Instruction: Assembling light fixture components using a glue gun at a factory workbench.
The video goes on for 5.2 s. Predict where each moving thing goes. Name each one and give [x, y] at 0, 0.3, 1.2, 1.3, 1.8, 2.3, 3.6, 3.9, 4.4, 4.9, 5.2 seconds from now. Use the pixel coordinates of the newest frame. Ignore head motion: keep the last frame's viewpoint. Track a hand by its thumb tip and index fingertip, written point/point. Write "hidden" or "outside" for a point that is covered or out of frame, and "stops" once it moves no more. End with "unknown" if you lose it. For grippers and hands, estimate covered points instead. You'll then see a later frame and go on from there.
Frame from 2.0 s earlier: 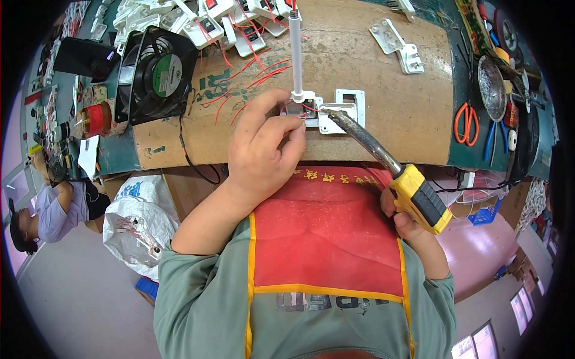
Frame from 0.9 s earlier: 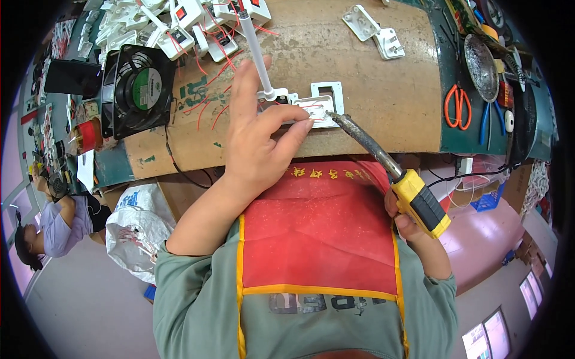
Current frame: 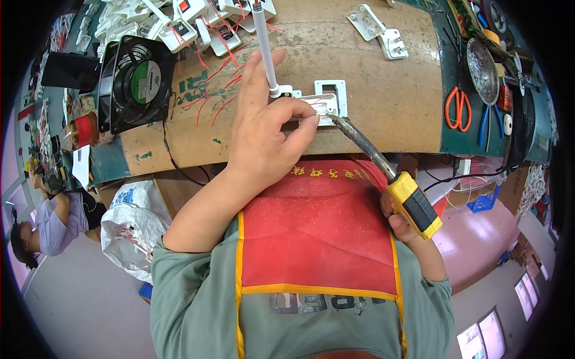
yellow soldering gun: [403, 191] [404, 192] [403, 192] [403, 193] [410, 195] [401, 193] [511, 119] [470, 99] [462, 94] [470, 99] [470, 97]
white switch housing with stem: [277, 92] [276, 92] [276, 91] [277, 91] [276, 91] [276, 92] [270, 92] [272, 92] [274, 89] [250, 95] [90, 211]
white plug base: [320, 109] [320, 109] [320, 109] [320, 109] [320, 109] [320, 109] [320, 109] [320, 109] [320, 109] [304, 99] [101, 189]
short red wire: [316, 116] [316, 116] [317, 115] [317, 115] [317, 115] [317, 115] [313, 116] [313, 115] [308, 117] [300, 109] hidden
left hand: [309, 118]/[303, 116] [308, 119]/[302, 115] [308, 120]/[303, 116] [309, 119]/[303, 116] [308, 119]/[302, 115] [308, 120]/[302, 116] [303, 118]/[295, 117] [304, 119]/[298, 118] [301, 125]/[302, 91] [295, 126]/[273, 88] [120, 192]/[98, 195]
right hand: [382, 218]/[390, 212] [382, 218]/[390, 212] [382, 220]/[388, 208] [382, 220]/[388, 208] [387, 220]/[393, 215] [382, 221]/[386, 203] [493, 133]/[490, 112] [462, 134]/[441, 98] [451, 127]/[430, 91] [460, 130]/[442, 93] [462, 126]/[442, 87]

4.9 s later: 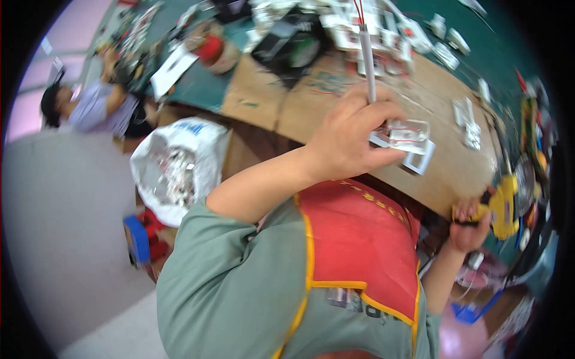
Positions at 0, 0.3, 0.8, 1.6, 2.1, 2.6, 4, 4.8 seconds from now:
white switch housing with stem: [374, 112] [166, 111] hidden hidden hidden hidden hidden hidden
white plug base: [408, 136] [198, 99] hidden hidden hidden hidden hidden hidden
white plug base: [463, 112] [463, 112] [463, 112] [430, 134] [411, 150] [419, 149] stops
left hand: [391, 151]/[395, 117] [211, 114]/[187, 102] [185, 122]/[162, 114] [430, 137]/[436, 122] [401, 149]/[417, 139] [405, 40]/[404, 30] [383, 119]/[392, 115] [366, 148]/[383, 147]

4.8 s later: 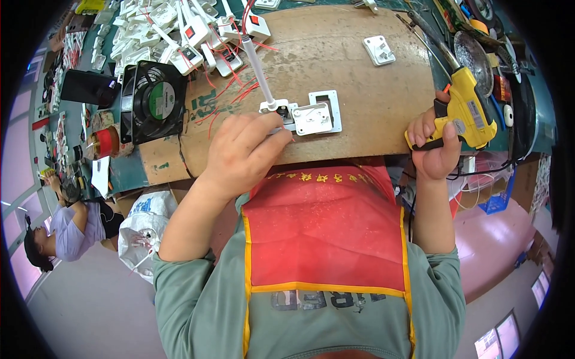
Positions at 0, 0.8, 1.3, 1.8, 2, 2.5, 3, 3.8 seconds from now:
yellow soldering gun: [464, 93] [454, 132] [440, 145] [419, 162] [416, 162] [413, 158] [417, 152] [418, 148]
left hand: [276, 142]/[287, 133] [296, 128]/[304, 118] [295, 139]/[299, 133] [304, 121]/[306, 114] stops
right hand: [452, 126]/[433, 90] [437, 172]/[424, 121] [425, 186]/[413, 136] [408, 210]/[405, 170] [409, 211]/[405, 167] [408, 205]/[401, 167] [411, 201]/[407, 159] [420, 192]/[406, 158]

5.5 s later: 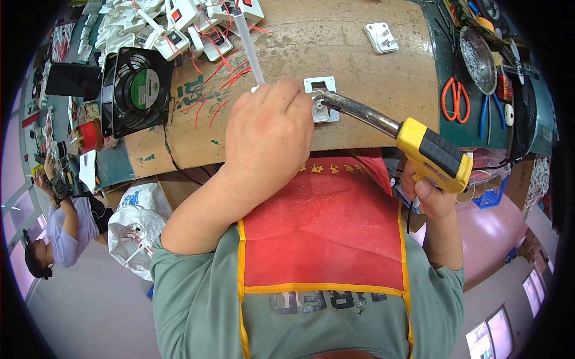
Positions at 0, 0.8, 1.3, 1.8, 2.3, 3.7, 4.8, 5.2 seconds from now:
yellow soldering gun: [418, 142] [459, 144] [515, 131] [495, 131] [475, 134] [393, 160] [404, 156] [406, 156]
left hand: [303, 111]/[304, 105] [305, 111]/[307, 104] [298, 110]/[300, 104] [301, 112]/[302, 105] [268, 139]/[279, 129] [266, 116]/[266, 107] unknown
right hand: [412, 191]/[405, 152] [449, 193]/[433, 139] [498, 144]/[497, 125] [479, 164]/[470, 121] [459, 174]/[445, 122] [374, 200]/[370, 187] [394, 204]/[378, 159] [393, 204]/[378, 158]

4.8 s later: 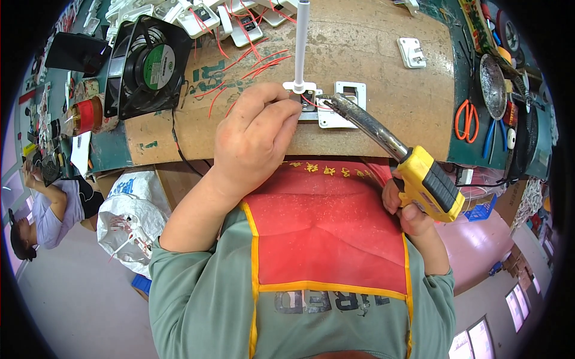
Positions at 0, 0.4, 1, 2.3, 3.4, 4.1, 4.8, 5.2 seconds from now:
yellow soldering gun: [419, 170] [420, 169] [422, 169] [424, 171] [402, 172] [406, 174] [426, 177] [442, 174]
short red wire: hidden hidden [268, 64] [269, 69] [298, 110] [298, 110] [298, 110] [287, 125]
right hand: [406, 214]/[392, 169] [405, 214]/[392, 168] [411, 216]/[394, 164] [413, 216]/[396, 166] [381, 206]/[377, 188] [386, 207]/[380, 187] [409, 222]/[402, 174] [426, 215]/[411, 168]

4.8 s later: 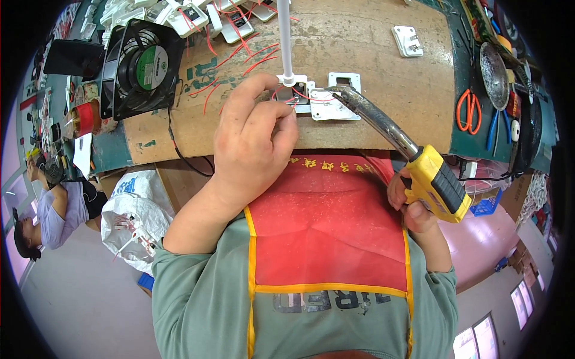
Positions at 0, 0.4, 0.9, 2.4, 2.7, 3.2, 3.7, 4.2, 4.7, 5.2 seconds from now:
yellow soldering gun: [427, 170] [443, 166] [442, 175] [420, 189] [422, 189] [422, 188] [429, 190] [522, 189] [502, 132] [481, 101]
white switch housing with stem: [289, 81] [288, 81] [285, 80] [290, 78] [292, 77] [292, 77] [284, 79] [277, 81] [283, 78] [281, 83]
short red wire: [291, 103] [280, 118] [323, 110] [329, 109] [330, 107] [330, 107] [325, 108] [321, 110] [327, 108] [314, 111]
left hand: [283, 114]/[284, 111] [260, 118]/[257, 104] [317, 116]/[316, 106] [323, 108]/[320, 104] stops
right hand: [410, 216]/[401, 167] [427, 209]/[411, 161] [424, 217]/[413, 171] [396, 215]/[403, 213] [395, 217]/[401, 213] [404, 218]/[403, 209] [407, 223]/[405, 200] [499, 182]/[504, 156] [486, 152]/[480, 124] [468, 131]/[451, 97]

